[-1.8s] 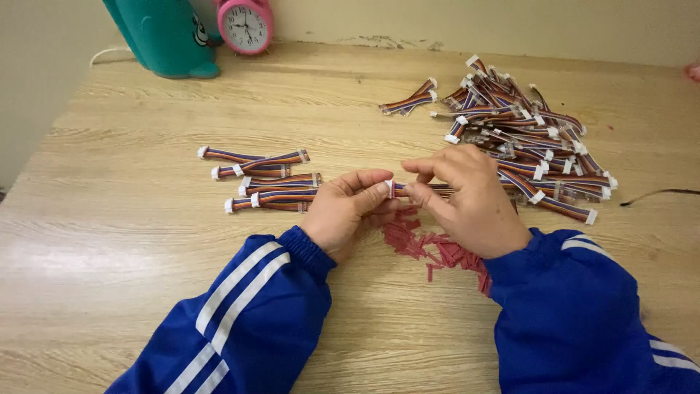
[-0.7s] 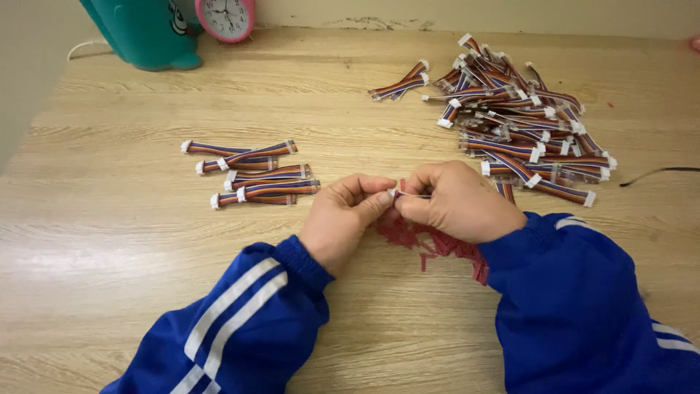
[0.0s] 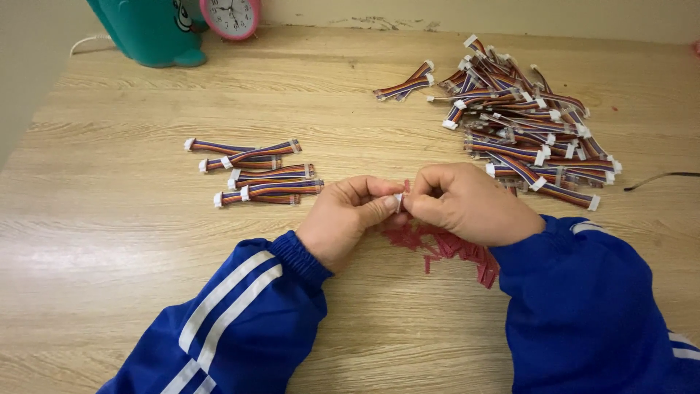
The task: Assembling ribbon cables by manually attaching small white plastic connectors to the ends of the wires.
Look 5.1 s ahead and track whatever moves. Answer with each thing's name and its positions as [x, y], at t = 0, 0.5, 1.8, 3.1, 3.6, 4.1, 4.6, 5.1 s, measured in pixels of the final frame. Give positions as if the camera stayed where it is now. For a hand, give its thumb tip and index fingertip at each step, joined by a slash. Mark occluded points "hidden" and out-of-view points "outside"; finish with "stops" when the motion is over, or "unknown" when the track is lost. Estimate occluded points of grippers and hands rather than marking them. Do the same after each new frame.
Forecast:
multicolored ribbon cable with white connector: [402, 202] [403, 197] [408, 204] [408, 194] [412, 198] [421, 195] [424, 197] [404, 195]
right hand: [410, 205]/[414, 212] [409, 200]/[412, 203] [412, 208]/[417, 212] [406, 208]/[402, 200] [402, 209]/[406, 201] [404, 212]/[404, 201] [403, 202]/[406, 191] [408, 199]/[408, 197]

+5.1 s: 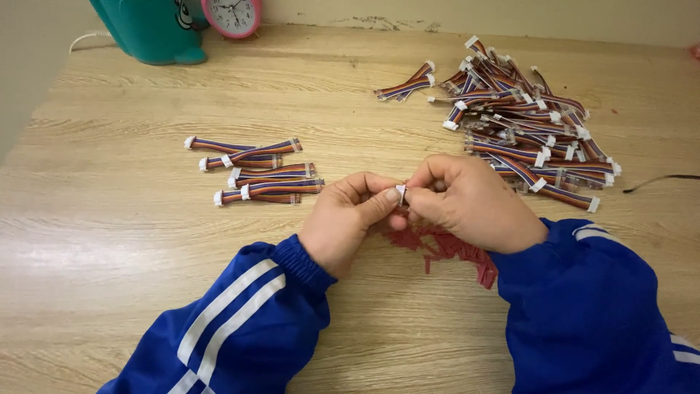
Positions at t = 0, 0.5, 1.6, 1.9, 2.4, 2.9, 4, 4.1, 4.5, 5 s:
multicolored ribbon cable with white connector: [405, 195] [405, 199] [296, 144] [292, 145] [287, 152] stops
multicolored ribbon cable with white connector: hidden hidden [516, 215] [515, 216] [514, 207] [446, 157] [415, 156] [392, 135] [390, 135] [399, 145]
left hand: [401, 192]/[403, 189] [404, 193]/[405, 191] [254, 138]/[262, 133] [251, 136]/[260, 132] [245, 143]/[257, 138] [398, 181]/[408, 172] [365, 165]/[370, 158] [349, 156]/[354, 150] [348, 156]/[351, 148] [357, 163]/[362, 155]
right hand: [408, 199]/[408, 197] [410, 194]/[408, 204] [525, 183]/[513, 184] [501, 205]/[539, 214] [510, 207]/[527, 211] [443, 154]/[453, 142] [444, 143]/[425, 153] [428, 161]/[427, 141] [409, 184]/[414, 177] [417, 181]/[417, 176]

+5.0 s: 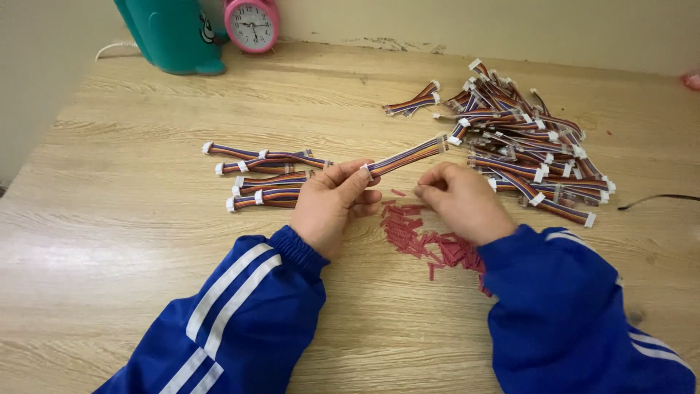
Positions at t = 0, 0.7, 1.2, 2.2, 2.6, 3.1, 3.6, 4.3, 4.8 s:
multicolored ribbon cable with white connector: [406, 156] [409, 176] [402, 181] [429, 195] stops
small red plastic strip: hidden [415, 193] [405, 193] [398, 192] stops
left hand: [365, 173]/[369, 165] [378, 178]/[379, 164] [382, 181]/[384, 167] [391, 192]/[388, 177] [391, 193]/[390, 179] [389, 194]/[391, 186] [389, 196]/[383, 184] [392, 196]/[392, 185] [388, 192]/[390, 181]
right hand: [421, 192]/[422, 187] [416, 181]/[410, 180] [405, 206]/[401, 182] [402, 200]/[396, 178] [403, 200]/[404, 174] [400, 201]/[399, 186] [399, 202]/[398, 189] [395, 202]/[395, 191] [403, 200]/[395, 187]

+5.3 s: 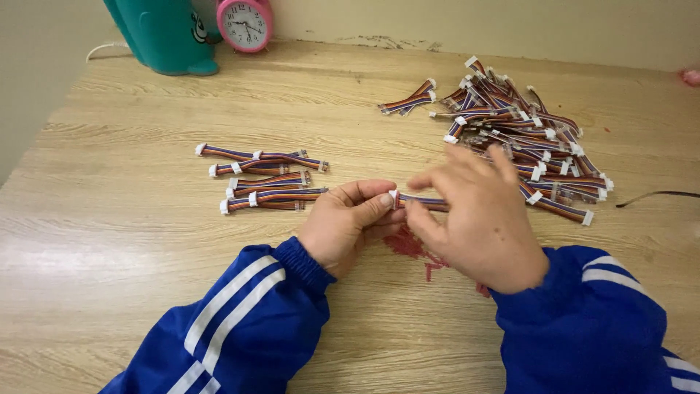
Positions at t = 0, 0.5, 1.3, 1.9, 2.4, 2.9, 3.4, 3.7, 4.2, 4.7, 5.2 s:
multicolored ribbon cable with white connector: [433, 204] [432, 213] [422, 214] [418, 209] [410, 206] [413, 212] [428, 226] [418, 221] [412, 204] stops
left hand: [389, 200]/[388, 189] [399, 203]/[401, 192] [401, 202]/[403, 191] [406, 207]/[401, 188] [399, 204]/[403, 189] [408, 211]/[410, 198] [396, 206]/[400, 192] stops
right hand: [414, 206]/[413, 190] [405, 209]/[411, 217] [416, 195]/[407, 196] [413, 197]/[405, 197] [414, 211]/[408, 210] [413, 222]/[415, 226] [413, 209]/[411, 216] [411, 209]/[408, 216] [408, 215]/[406, 212] stops

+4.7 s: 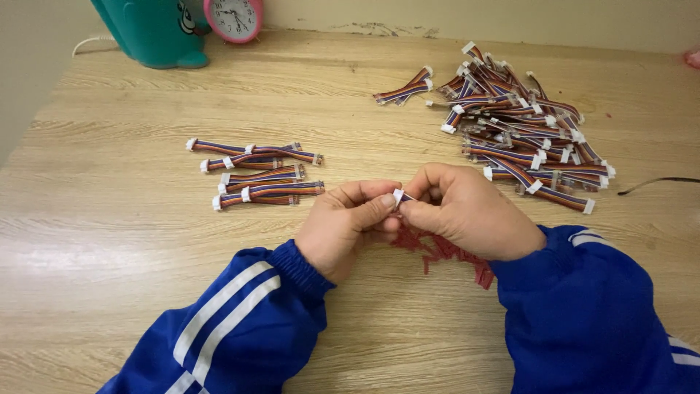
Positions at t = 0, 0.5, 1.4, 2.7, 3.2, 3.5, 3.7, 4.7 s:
multicolored ribbon cable with white connector: [409, 200] [409, 200] [406, 198] [330, 146] [313, 156] [326, 163] [337, 164] [341, 174]
left hand: [393, 197]/[396, 187] [395, 196]/[397, 186] [395, 195]/[398, 185] [290, 137]/[289, 123] [277, 142]/[275, 129] [290, 152]/[292, 136] [307, 157]/[307, 144] [405, 193]/[407, 188]
right hand: [399, 207]/[406, 205] [399, 210]/[403, 205] [403, 205]/[407, 201] [508, 160]/[501, 151] [505, 154]/[499, 150] [507, 155]/[502, 151] [509, 148]/[508, 145] [444, 176]/[439, 180]

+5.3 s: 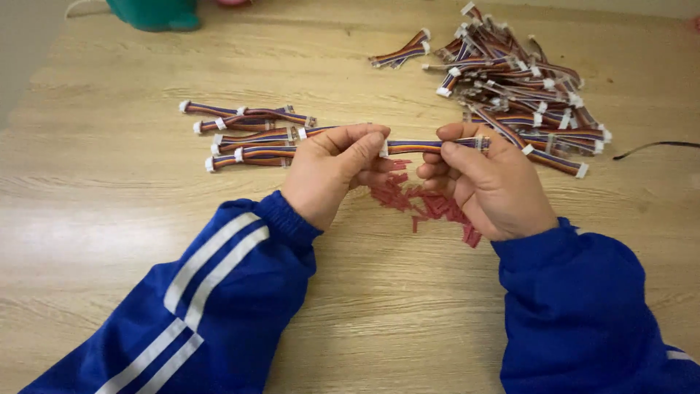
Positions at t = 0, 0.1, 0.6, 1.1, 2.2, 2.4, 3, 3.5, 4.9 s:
multicolored ribbon cable with white connector: [434, 147] [433, 147] [395, 89] [387, 96] [395, 137] [390, 136] [426, 135] [426, 138] [420, 144]
small red plastic strip: hidden hidden hidden hidden [406, 114] [403, 118] [397, 132] [391, 138] [391, 144]
left hand: [382, 135]/[388, 131] [379, 141]/[383, 131] [355, 109]/[354, 93] [348, 116]/[345, 101] [373, 138]/[374, 125] [366, 133]/[370, 121] [376, 134]/[372, 115] [378, 138]/[370, 121] [378, 141]/[367, 121]
right hand: [445, 145]/[442, 133] [446, 146]/[441, 140] [390, 145]/[388, 140] [383, 153]/[391, 151] [413, 116]/[406, 115] [412, 122]/[407, 117] [402, 141]/[398, 87] [396, 141]/[398, 77] [401, 147]/[387, 138]

